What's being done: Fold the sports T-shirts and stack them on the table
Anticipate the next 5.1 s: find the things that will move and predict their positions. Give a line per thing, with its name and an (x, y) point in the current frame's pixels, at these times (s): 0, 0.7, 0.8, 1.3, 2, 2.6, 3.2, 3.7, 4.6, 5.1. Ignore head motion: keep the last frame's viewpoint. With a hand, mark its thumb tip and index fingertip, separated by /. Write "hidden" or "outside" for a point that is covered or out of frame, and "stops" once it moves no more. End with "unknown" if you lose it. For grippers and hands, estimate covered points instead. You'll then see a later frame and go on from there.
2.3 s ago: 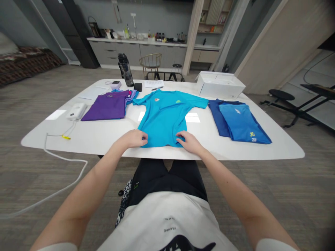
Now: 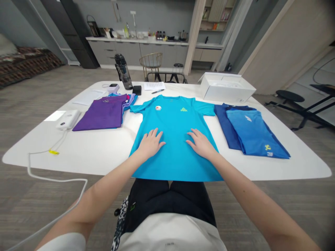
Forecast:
turquoise sports T-shirt: (174, 132) (170, 132) (170, 130) (169, 128) (172, 129) (171, 128) (175, 128) (174, 128) (170, 121) (165, 127)
left hand: (164, 142)/(163, 133) (156, 108)/(151, 106) (152, 105)/(148, 103) (154, 103)/(151, 100) (166, 99)/(165, 97) (169, 99)/(168, 97) (176, 98)/(179, 96) (185, 96)/(185, 95) (178, 88)/(179, 88) (164, 102)/(160, 104)
right hand: (187, 141)/(187, 134) (179, 111)/(181, 108) (182, 108)/(183, 105) (182, 108)/(184, 104) (176, 99)/(177, 97) (173, 100)/(173, 97) (198, 102)/(198, 101) (214, 102)/(212, 104) (168, 89)/(170, 93) (184, 96)/(179, 92)

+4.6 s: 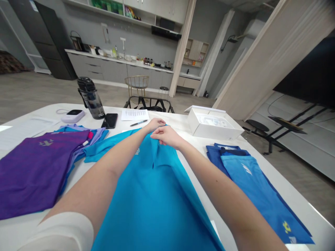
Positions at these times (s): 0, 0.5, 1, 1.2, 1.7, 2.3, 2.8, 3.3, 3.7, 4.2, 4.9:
turquoise sports T-shirt: (152, 178) (145, 180) (142, 180) (141, 177) (139, 178) (144, 179) (144, 186) (140, 204) (138, 209) (130, 236) outside
left hand: (164, 124)/(165, 124) (145, 143)/(139, 144) (142, 144)/(139, 146) (144, 127)/(143, 129) (139, 134)/(140, 129) (151, 147)/(150, 138) (150, 148)/(150, 139) (156, 171)/(163, 166) (165, 225)/(171, 211) outside outside
right hand: (149, 136)/(153, 139) (171, 133)/(165, 126) (166, 131)/(168, 132) (169, 125)/(171, 128) (167, 128)/(169, 126) (161, 137)/(164, 131) (160, 179)/(159, 167) (167, 197)/(167, 182) (182, 235)/(181, 223) outside outside

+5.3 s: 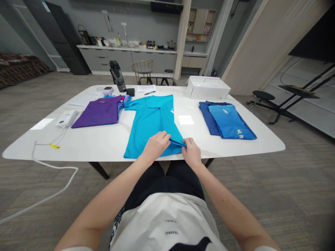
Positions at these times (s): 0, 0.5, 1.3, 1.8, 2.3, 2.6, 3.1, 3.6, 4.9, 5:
turquoise sports T-shirt: (153, 123) (154, 125) (153, 124) (154, 120) (155, 124) (153, 125) (155, 120) (158, 120) (161, 120) (161, 120)
left hand: (167, 140)/(169, 141) (160, 155)/(162, 156) (164, 148)/(164, 147) (158, 130)/(158, 131) (129, 100)/(129, 101) (128, 100)/(129, 101) (132, 94)/(131, 95) (152, 95)/(153, 96) (159, 100)/(159, 98) (160, 104)/(160, 101)
right hand: (185, 146)/(182, 143) (183, 154)/(181, 151) (174, 143)/(177, 144) (164, 120)/(165, 121) (149, 104)/(149, 105) (144, 98)/(143, 98) (142, 95)/(142, 95) (159, 97)/(160, 99) (168, 99)/(169, 97) (166, 102)/(167, 99)

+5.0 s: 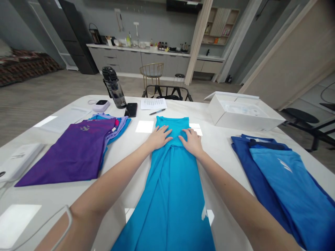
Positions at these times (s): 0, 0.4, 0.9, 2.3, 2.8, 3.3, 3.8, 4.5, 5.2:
turquoise sports T-shirt: (172, 165) (170, 169) (170, 177) (173, 201) (175, 211) (177, 201) (176, 198) (180, 213) (176, 169)
left hand: (171, 138)/(171, 130) (173, 149)/(174, 139) (173, 149)/(174, 140) outside outside outside outside outside (161, 181)/(155, 177)
right hand: (181, 135)/(183, 129) (179, 152)/(179, 143) (175, 178)/(176, 166) (164, 203)/(160, 193) (169, 217)/(162, 210) (182, 234)/(171, 222) (198, 242)/(187, 234) outside (196, 177)/(199, 182)

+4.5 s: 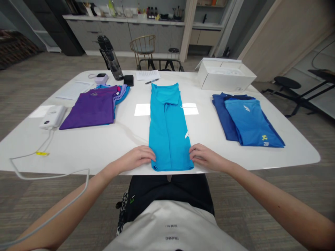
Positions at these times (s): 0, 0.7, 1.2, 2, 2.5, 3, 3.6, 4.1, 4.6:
turquoise sports T-shirt: (169, 124) (167, 112) (167, 106) (167, 103) (167, 103) (165, 100) (165, 99) (165, 99) (166, 102)
left hand: (153, 161)/(157, 163) (157, 118)/(153, 119) (154, 94)/(152, 97) (163, 86)/(164, 82) (165, 90)/(163, 86) (164, 96)/(164, 94) (166, 107)/(165, 101) (151, 116)/(152, 111) (151, 118)/(152, 119)
right hand: (193, 158)/(190, 161) (181, 117)/(185, 122) (182, 95)/(183, 98) (170, 84)/(169, 81) (167, 89)/(170, 85) (167, 97)/(167, 94) (167, 107)/(168, 101) (180, 116)/(177, 113) (183, 117)/(180, 118)

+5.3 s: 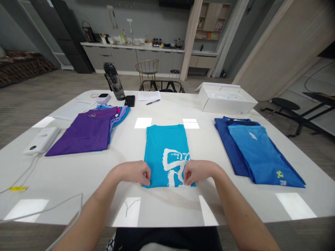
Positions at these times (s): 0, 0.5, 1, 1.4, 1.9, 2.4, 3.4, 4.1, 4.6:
turquoise sports T-shirt: (167, 153) (167, 154) (169, 156) (202, 168) (310, 176) (287, 151) (282, 152) (238, 143) (238, 143)
left hand: (148, 184)/(148, 185) (151, 135)/(146, 132) (156, 131)/(156, 128) (184, 128)/(185, 126) (264, 132)/(264, 128) (256, 123)/(253, 120) (232, 147)/(234, 146) (111, 119)/(112, 115) (92, 119)/(92, 118)
right hand: (188, 185)/(188, 186) (181, 137)/(183, 141) (181, 137)/(180, 135) (218, 146)/(211, 141) (326, 150)/(316, 142) (307, 128)/(301, 124) (243, 141)/(239, 136) (146, 138)/(144, 140) (126, 142)/(125, 144)

